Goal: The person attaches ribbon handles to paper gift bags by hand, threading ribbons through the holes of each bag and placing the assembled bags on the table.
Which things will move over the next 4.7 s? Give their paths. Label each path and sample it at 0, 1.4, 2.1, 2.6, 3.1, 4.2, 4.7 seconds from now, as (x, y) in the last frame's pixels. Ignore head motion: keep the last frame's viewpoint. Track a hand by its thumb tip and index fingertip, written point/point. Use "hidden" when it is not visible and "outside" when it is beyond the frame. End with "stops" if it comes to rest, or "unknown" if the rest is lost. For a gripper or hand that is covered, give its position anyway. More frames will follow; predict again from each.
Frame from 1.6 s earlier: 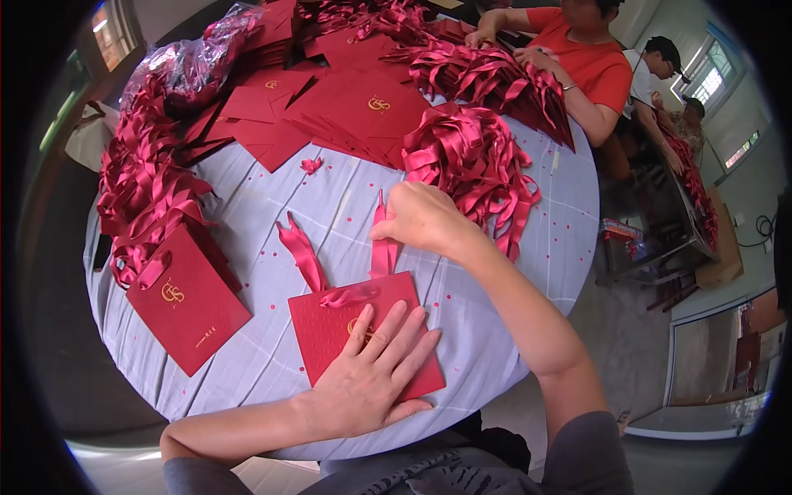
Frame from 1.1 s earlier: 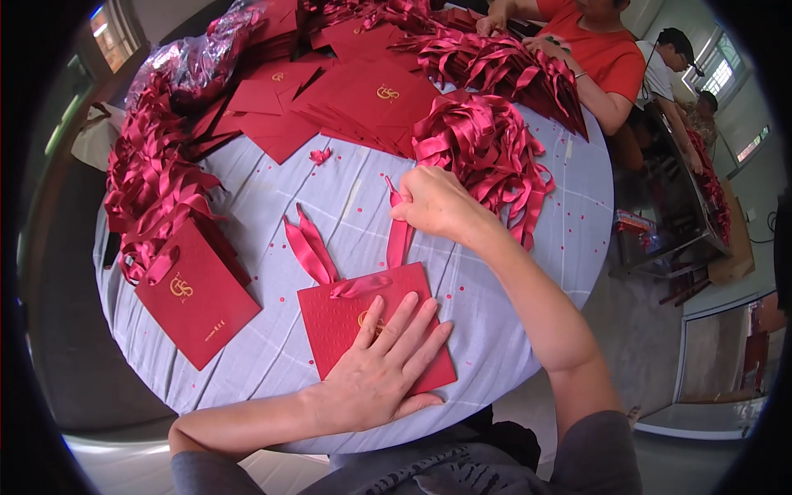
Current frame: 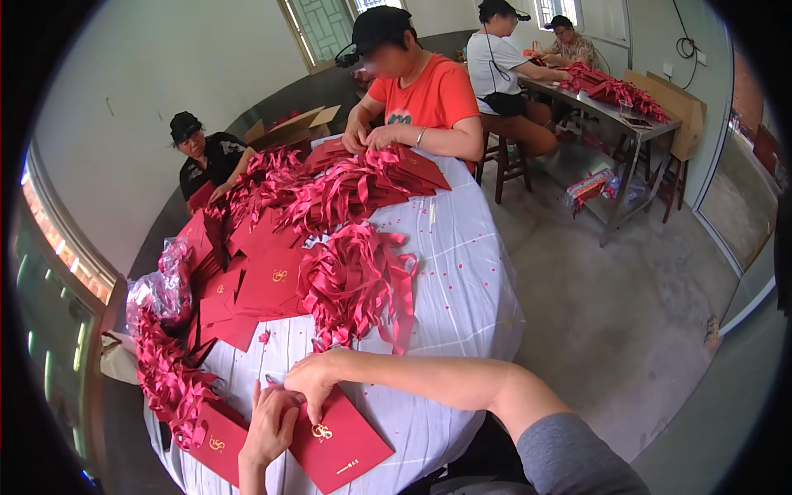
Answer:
red gift bag with ribbon handles: (334, 439) (236, 451) (232, 446) (206, 420) (206, 415) stops
left hand: (294, 410)/(293, 407) (236, 471)/(219, 482) (222, 442)/(211, 436) (192, 418)/(179, 412) (194, 413)/(173, 414) (250, 306)/(233, 303) (264, 286)/(250, 284)
right hand: (322, 424)/(314, 401) (289, 388)/(283, 384) (294, 391)/(293, 390) (295, 392)/(297, 392) (294, 396)/(295, 394) (300, 405)/(299, 405) (290, 408)/(293, 404)

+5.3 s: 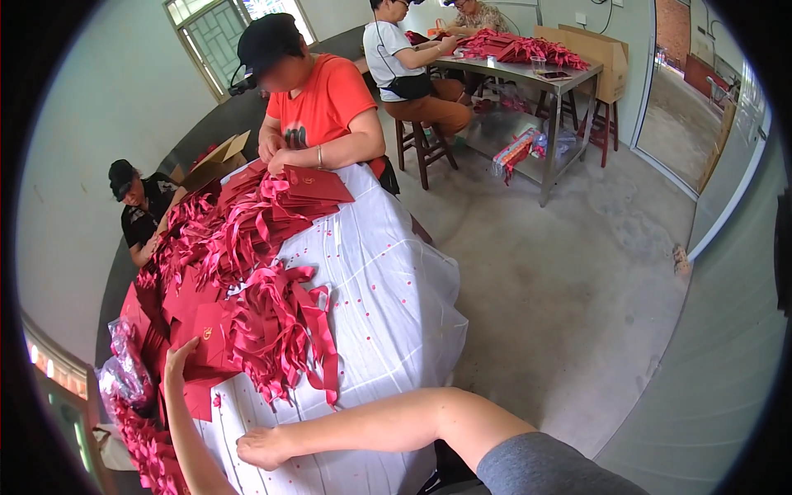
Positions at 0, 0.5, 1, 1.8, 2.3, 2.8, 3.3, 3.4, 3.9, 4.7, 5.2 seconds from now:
stack of flat red paper bags: (204, 340) (203, 345) (182, 342) (152, 365) (235, 421) (236, 418) (236, 418) (236, 418) (236, 418) (247, 427) (194, 409)
stack of flat red paper bags: hidden hidden hidden (220, 347) (220, 347) (231, 336) (223, 332) (206, 329) (216, 410) (239, 418) (190, 407)
left hand: (192, 340)/(193, 350) (190, 346)/(192, 346) (163, 335)/(139, 325) (155, 368)/(144, 349) (231, 427)/(221, 402) (232, 343)/(212, 349) (220, 337)/(206, 336) (205, 333)/(191, 326) (208, 406)/(188, 384) (242, 424)/(235, 422) (187, 399)/(166, 377)
right hand: (256, 460)/(260, 455) (259, 461)/(261, 456) (271, 456)/(270, 455) (270, 457)/(271, 456) outside (296, 493)/(298, 490) (293, 493)/(297, 491) outside/(296, 492) (294, 492)/(296, 488) stops

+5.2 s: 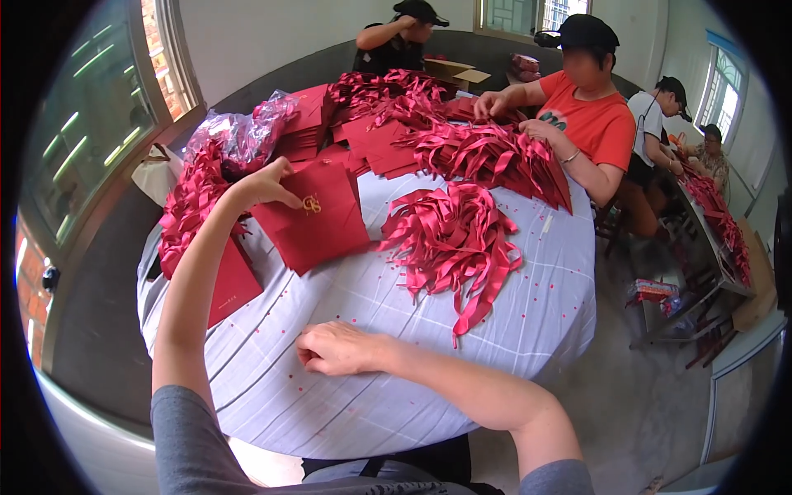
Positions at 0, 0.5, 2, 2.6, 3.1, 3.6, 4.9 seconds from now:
stack of flat red paper bags: (313, 215) (323, 233) stops
red paper bag with gold logo: hidden (330, 237) (274, 299) (296, 290) (294, 289) (311, 289) (348, 369)
left hand: (297, 205)/(293, 172) (312, 229)/(302, 186) (268, 302)/(271, 285) (275, 291)/(281, 278) (270, 294)/(272, 284) (247, 291)/(246, 280) (288, 302)/(303, 318)
right hand: (312, 365)/(313, 359) (313, 362)/(313, 361) (290, 313)/(298, 302) (303, 286)/(313, 280) (298, 294)/(314, 286) (372, 204)/(370, 192) (323, 332)/(316, 323)

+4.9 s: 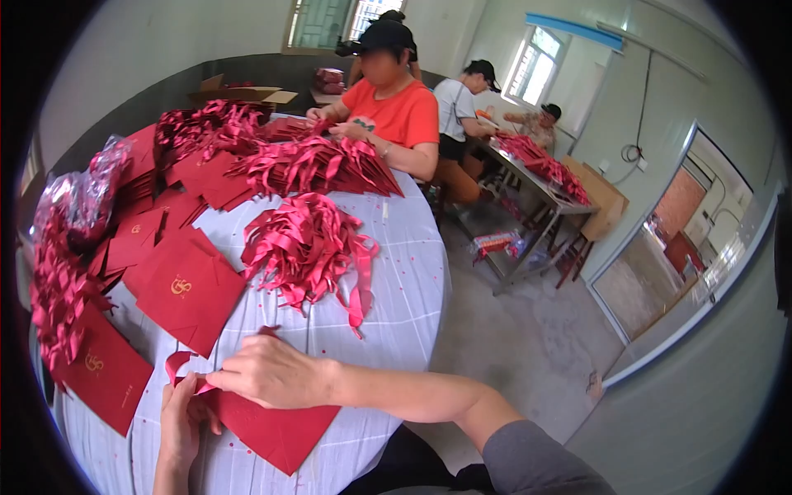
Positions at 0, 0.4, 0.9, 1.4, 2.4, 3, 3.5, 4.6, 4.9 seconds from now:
red paper bag with gold logo: (272, 415) (267, 395) (267, 393) (263, 391) (270, 388) (281, 411) (283, 406) (229, 349) (250, 353)
pink satin ribbon: (186, 369) (209, 362) (222, 335) (227, 319) hidden hidden (240, 334) (321, 357) (275, 349)
left hand: (182, 373)/(203, 385) (176, 376)/(193, 377) (177, 372)/(197, 376) (172, 366)/(195, 371) (180, 330)/(224, 336) (172, 377)/(200, 368) (180, 398)/(200, 403) (179, 344)/(184, 309) (199, 342)/(203, 317)
right hand: (233, 387)/(222, 381) (237, 337)/(240, 332) (258, 296)/(249, 291) (270, 286)/(255, 281) (178, 366)/(185, 371) (174, 355)/(170, 353) (171, 400)/(183, 387) (280, 277)/(276, 267) (233, 318)/(227, 307)

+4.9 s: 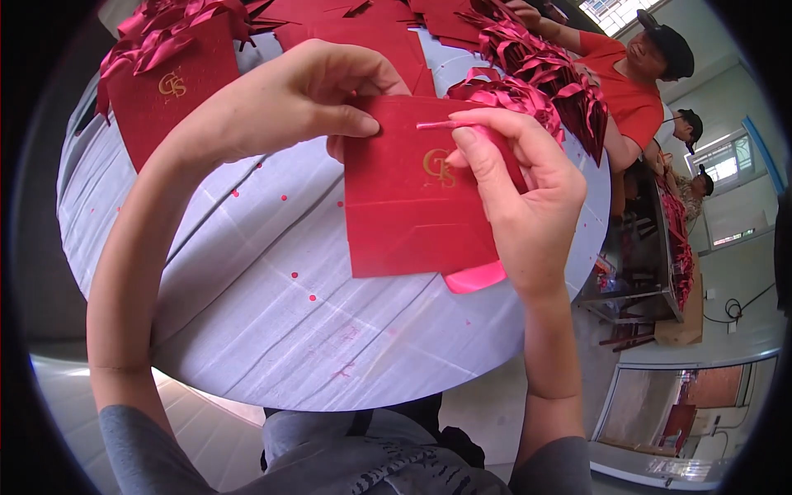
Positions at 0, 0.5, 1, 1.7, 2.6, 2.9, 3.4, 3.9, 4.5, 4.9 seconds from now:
red paper bag with gold logo: (423, 188) (426, 190) (435, 204) (438, 206) (463, 211) (460, 213) (473, 213) (474, 208) (417, 169) (403, 187)
pink satin ribbon: (485, 210) (480, 174) (475, 203) (467, 206) (482, 251) (472, 259) (468, 241) (435, 184) (406, 188) (420, 187)
left hand: (367, 130)/(396, 107) (374, 135)/(405, 112) (398, 149)/(419, 126) (399, 174)/(441, 144) (404, 184)/(439, 148) (409, 185)/(442, 149) (423, 208)/(438, 165) (425, 207)/(441, 164) (389, 124)/(378, 89) (372, 124)/(355, 99)
right hand: (463, 135)/(464, 118) (437, 147)/(450, 132) (440, 161)/(455, 155) (439, 180)/(460, 173) (455, 146)/(451, 159) (453, 147)/(454, 167) (433, 67)/(423, 90) outside (398, 176)/(415, 175) (457, 234)/(447, 217)

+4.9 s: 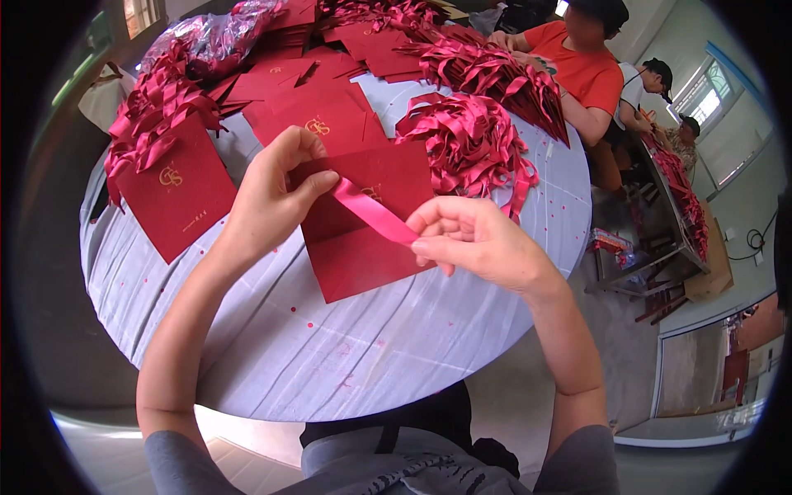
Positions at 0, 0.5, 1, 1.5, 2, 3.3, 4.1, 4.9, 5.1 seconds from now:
red paper bag with gold logo: (369, 220) (367, 229) (372, 234) (375, 238) (389, 220) (417, 235) (431, 232) (439, 239) (446, 243)
pink satin ribbon: (377, 217) (400, 192) (419, 180) (420, 189) (427, 248) (433, 233) (440, 219) (481, 243) (487, 243)
left hand: (331, 176)/(313, 159) (326, 182)/(311, 174) (328, 172)/(321, 159) (356, 185)/(358, 171) (382, 172)/(392, 152) (404, 204)/(432, 177) (408, 210)/(433, 185) (414, 223)/(431, 195) (421, 223)/(437, 202)
right hand: (416, 248)/(408, 235) (489, 205)/(475, 194) (480, 169)/(464, 151) (494, 173)/(481, 145) (479, 199)/(450, 190) (451, 192)/(455, 203) (456, 215)/(464, 198) (470, 178)/(480, 193) (458, 186)/(486, 202)

